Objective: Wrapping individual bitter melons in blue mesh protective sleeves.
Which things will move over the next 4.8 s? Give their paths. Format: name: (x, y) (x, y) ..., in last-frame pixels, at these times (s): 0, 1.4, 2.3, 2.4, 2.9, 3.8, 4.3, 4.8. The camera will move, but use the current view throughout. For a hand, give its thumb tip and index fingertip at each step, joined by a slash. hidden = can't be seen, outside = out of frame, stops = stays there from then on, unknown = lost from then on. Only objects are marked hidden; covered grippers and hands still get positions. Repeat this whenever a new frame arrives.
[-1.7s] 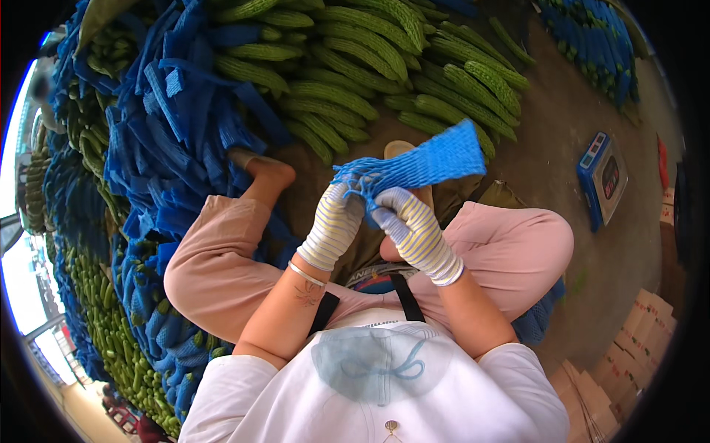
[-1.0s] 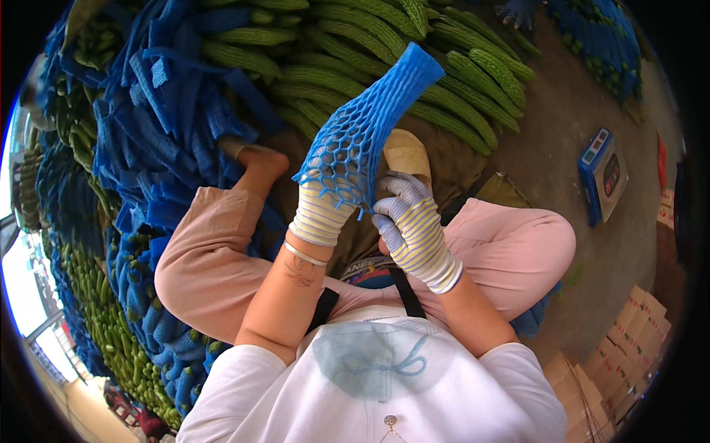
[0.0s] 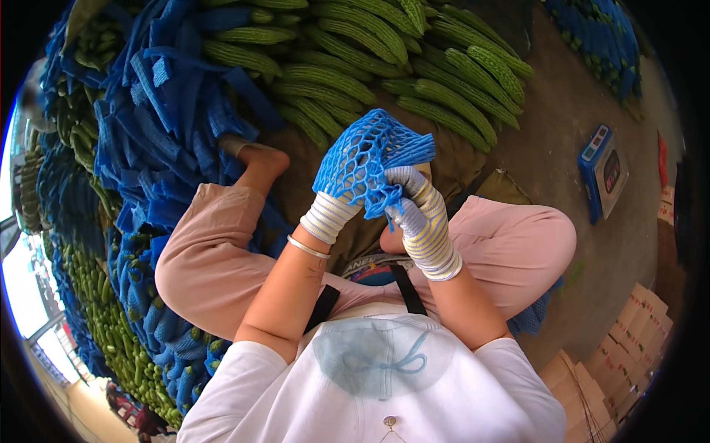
blue mesh sleeve: (369, 158) (393, 216) (396, 179) (387, 170) (453, 223) (428, 235) (414, 242) (606, 260)
green bitter melon: hidden (445, 122) (392, 188) (382, 188) (462, 156) (420, 178) (397, 190) (620, 235)
left hand: (392, 184)/(387, 148) (423, 194)/(411, 172) (379, 208)/(386, 188) (372, 216)/(379, 193) (380, 194)/(383, 175) (375, 219)/(373, 200) (375, 221)/(368, 214) (183, 171)/(191, 139)
right hand: (389, 199)/(378, 181) (450, 149)/(454, 143) (414, 135)/(416, 137) (415, 128)/(421, 124) (499, 192)/(445, 162) unknown

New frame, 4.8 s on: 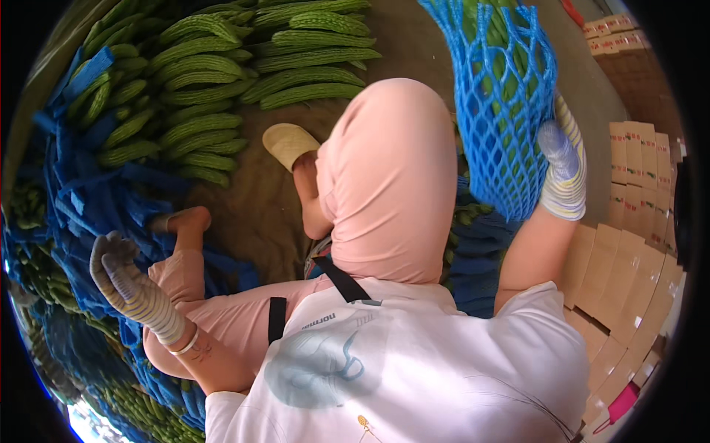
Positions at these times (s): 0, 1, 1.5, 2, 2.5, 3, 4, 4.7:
blue mesh sleeve: (501, 105) (407, 169) (393, 160) hidden hidden hidden hidden hidden
green bitter melon: (497, 66) (411, 170) (398, 161) hidden hidden hidden hidden hidden
blue mesh sleeve: (87, 73) (87, 73) (87, 73) (87, 73) (92, 73) (106, 46) (281, 106) (234, 101)
left hand: (107, 262)/(103, 239) (132, 266)/(128, 243) (136, 294)/(130, 270) (107, 237)/(97, 212) (119, 69)/(95, 73) (119, 49)/(118, 41) (249, 131)/(245, 109) (272, 97)/(270, 68)
right hand: (532, 119)/(494, 67) (419, 181)/(420, 159) (400, 150)/(407, 129) (374, 163)/(377, 137) (418, 112)/(414, 100) (184, 22)/(194, 12) (272, 149)/(273, 143) (252, 169)/(250, 172)

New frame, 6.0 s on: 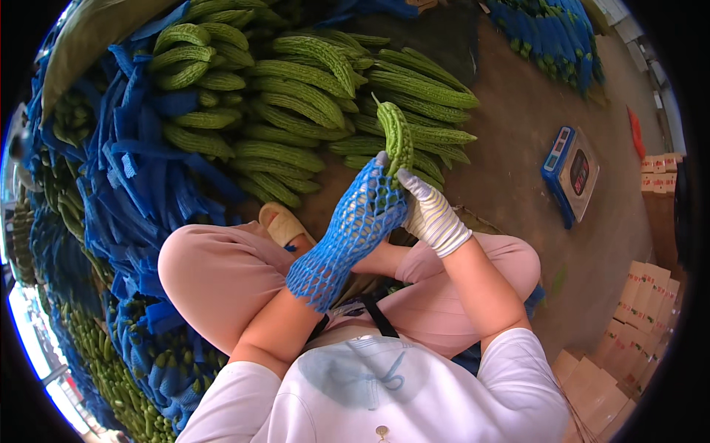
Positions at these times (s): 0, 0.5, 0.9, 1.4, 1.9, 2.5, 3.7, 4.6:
blue mesh sleeve: (349, 230) (364, 225) (494, 228) hidden hidden hidden hidden hidden
green bitter melon: (396, 144) (368, 217) (508, 225) hidden hidden hidden hidden hidden
blue mesh sleeve: hidden hidden hidden hidden (124, 97) (253, 91) (364, 220) (390, 195)
left hand: (398, 203)/(377, 158) (364, 266)/(360, 225) (356, 339)/(376, 296) (209, 131)/(212, 105) (152, 93)/(127, 81) (238, 90)/(244, 76) (346, 223)/(347, 206) (384, 218)/(392, 213)
right hand: (405, 168)/(384, 165) (402, 159)/(402, 168) (568, 251)/(530, 180) (461, 233)/(474, 209) (443, 206)/(448, 187) (476, 179)/(473, 168) (375, 218)/(367, 206) (400, 197)/(403, 194)

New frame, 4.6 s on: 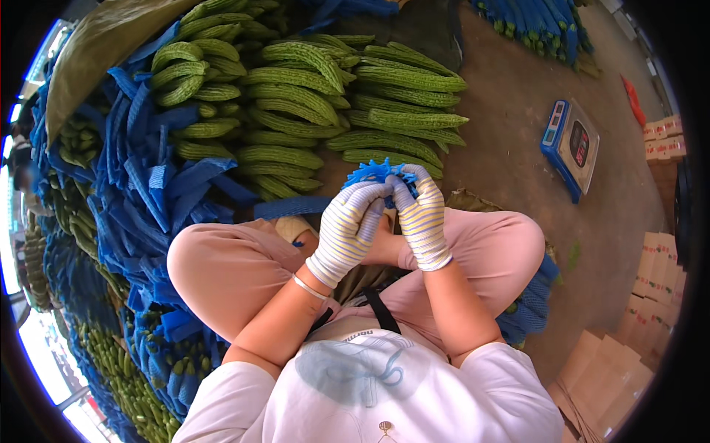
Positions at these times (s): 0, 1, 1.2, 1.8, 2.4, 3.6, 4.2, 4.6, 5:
blue mesh sleeve: (380, 177) (325, 192) (355, 192) (367, 223) (349, 229) (567, 231) hidden hidden hidden
green bitter melon: (418, 119) (418, 119) (418, 119) (377, 138) (368, 163) (569, 238) hidden hidden hidden
blue mesh sleeve: (293, 207) (293, 207) (293, 207) (293, 207) (293, 207) (293, 207) (293, 207) (313, 195) (395, 129)
left hand: (376, 199)/(383, 193) (354, 159)/(360, 134) (362, 147)/(373, 129) (385, 187)/(381, 175) (373, 197)/(366, 190) (275, 213)/(287, 181) (328, 187)/(323, 170) (309, 201)/(310, 192) (389, 156)/(389, 142)
right hand: (391, 179)/(394, 175) (350, 199)/(347, 199) (433, 135)/(432, 119) (388, 154)/(383, 158) (378, 187)/(369, 192) (557, 243)/(569, 221) (463, 241)/(464, 227) (480, 215)/(475, 208) (407, 132)/(391, 131)

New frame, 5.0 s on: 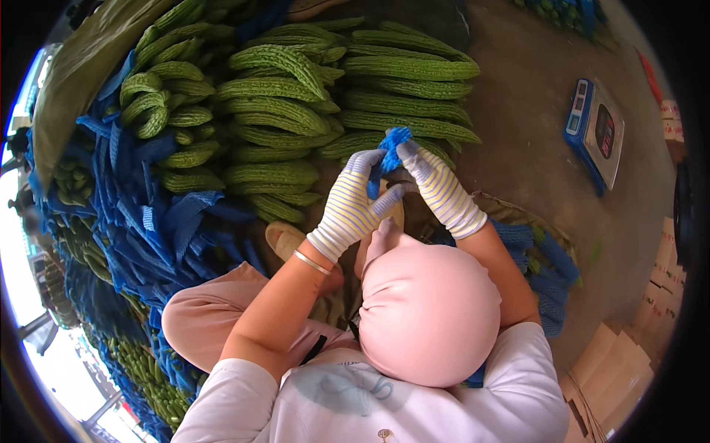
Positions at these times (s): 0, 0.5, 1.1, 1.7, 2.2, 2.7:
blue mesh sleeve: (389, 153) (367, 168) (376, 176) (409, 162) (385, 144) (336, 171)
left hand: (387, 178)/(386, 161) (364, 173)/(368, 168) (390, 213)/(394, 192) (370, 169)/(379, 161) (404, 157)/(409, 136) (375, 148)/(376, 130)
right hand: (406, 149)/(388, 141) (395, 172)/(383, 163) (390, 174)/(391, 171) (401, 172)/(397, 170) (392, 176)/(384, 179) (426, 83)/(423, 71)

